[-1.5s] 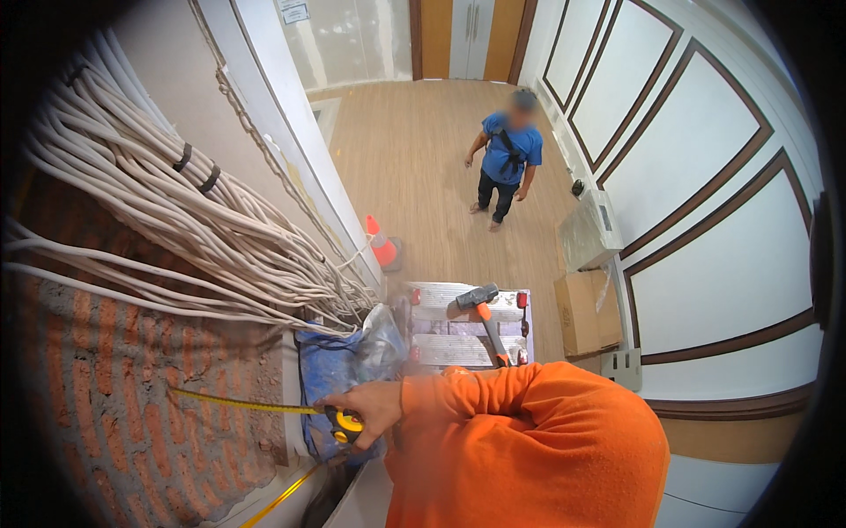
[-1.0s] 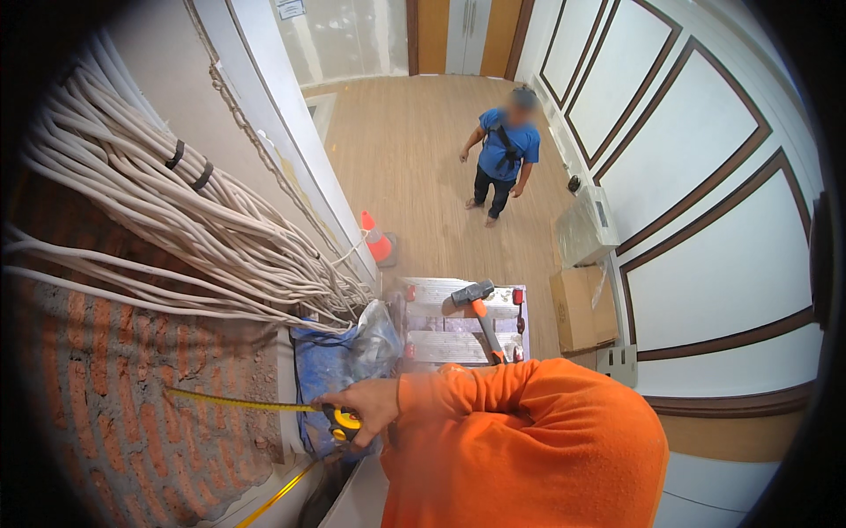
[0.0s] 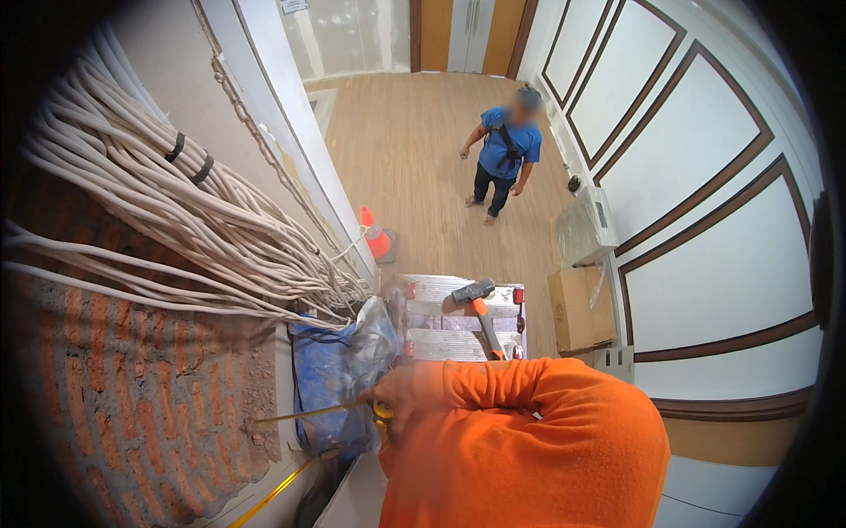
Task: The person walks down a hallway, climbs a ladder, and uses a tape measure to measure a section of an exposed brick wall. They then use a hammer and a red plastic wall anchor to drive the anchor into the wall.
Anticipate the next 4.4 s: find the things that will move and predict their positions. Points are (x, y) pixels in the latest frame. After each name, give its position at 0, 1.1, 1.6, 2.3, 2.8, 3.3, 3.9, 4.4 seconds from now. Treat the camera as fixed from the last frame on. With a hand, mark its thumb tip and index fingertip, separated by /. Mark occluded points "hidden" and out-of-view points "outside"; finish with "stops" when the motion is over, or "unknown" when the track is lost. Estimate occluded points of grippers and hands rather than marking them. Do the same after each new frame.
yellow and black tape measure: (382, 414) (394, 411) (392, 412) (393, 412) (392, 406) (392, 402) (307, 394) (328, 406)
right hand: (404, 434)/(362, 399) (410, 422)/(381, 389) (409, 423)/(384, 391) (409, 419)/(374, 388) (406, 424)/(383, 390) (406, 418)/(384, 390) (313, 419)/(295, 383) (339, 431)/(321, 402)

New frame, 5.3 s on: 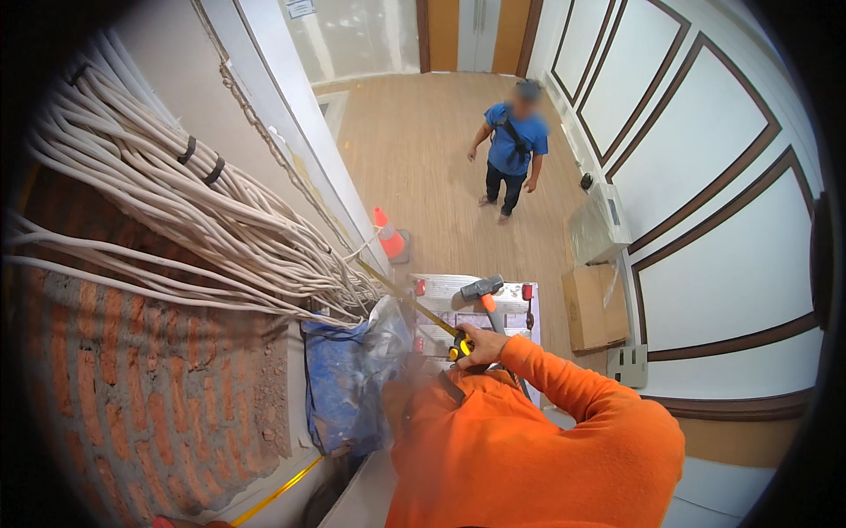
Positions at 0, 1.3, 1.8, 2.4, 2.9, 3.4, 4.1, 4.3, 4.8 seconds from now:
yellow and black tape measure: (461, 347) (321, 380) (344, 375) (351, 390) (365, 392) (442, 357) (493, 346) (447, 354) (365, 403)
red plastic spool-shaped tool: (163, 523) outside outside outside outside outside (261, 489) (339, 455) (343, 445)
left hand: (152, 520)/(157, 523) (159, 518)/outside (155, 516)/(157, 522) outside (155, 524)/outside (154, 525)/outside (258, 478)/(256, 481) (331, 451)/(338, 457) (361, 433)/(361, 436)
right hand: (459, 369)/(460, 330) (318, 396)/(313, 380) (340, 398)/(331, 375) (346, 405)/(336, 384) (356, 407)/(355, 393) (433, 369)/(417, 355) (477, 342)/(467, 348) (430, 354)/(418, 356) (349, 404)/(345, 410)

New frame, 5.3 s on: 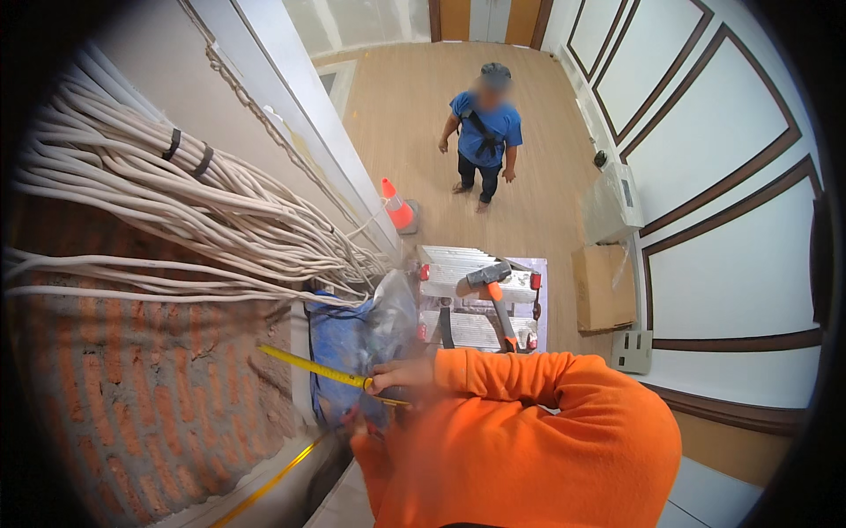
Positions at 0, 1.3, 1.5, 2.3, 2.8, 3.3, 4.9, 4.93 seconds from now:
yellow and black tape measure: (386, 391) (512, 341) (506, 341) (487, 340) (466, 359) (369, 441) (365, 510) (365, 510)
red plastic spool-shaped tool: (349, 418) (439, 270) (433, 274) (439, 274) stops
left hand: (358, 404)/(353, 399) (449, 283)/(435, 271) (448, 290)/(433, 272) (469, 301)/(434, 275) (375, 332)/(360, 324) unknown
right hand: (373, 393)/(372, 397) (531, 333)/(490, 314) (524, 330)/(484, 310) (491, 321)/(458, 322) (465, 341)/(429, 349) (353, 436)/(344, 441) (357, 512)/(346, 511) (357, 512)/(346, 512)

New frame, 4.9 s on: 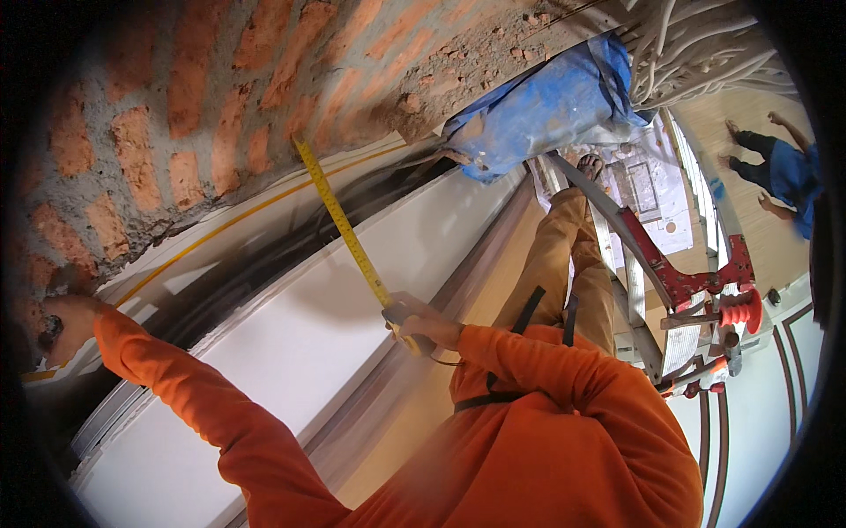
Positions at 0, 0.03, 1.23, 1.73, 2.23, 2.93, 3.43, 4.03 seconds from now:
left hand: (34, 295)/(37, 338) (33, 293)/(36, 337) (43, 312)/(47, 352) (44, 309)/(46, 349) unknown
right hand: (400, 330)/(385, 303) (400, 330)/(385, 303) (396, 331)/(378, 305) (392, 344)/(379, 312) stops

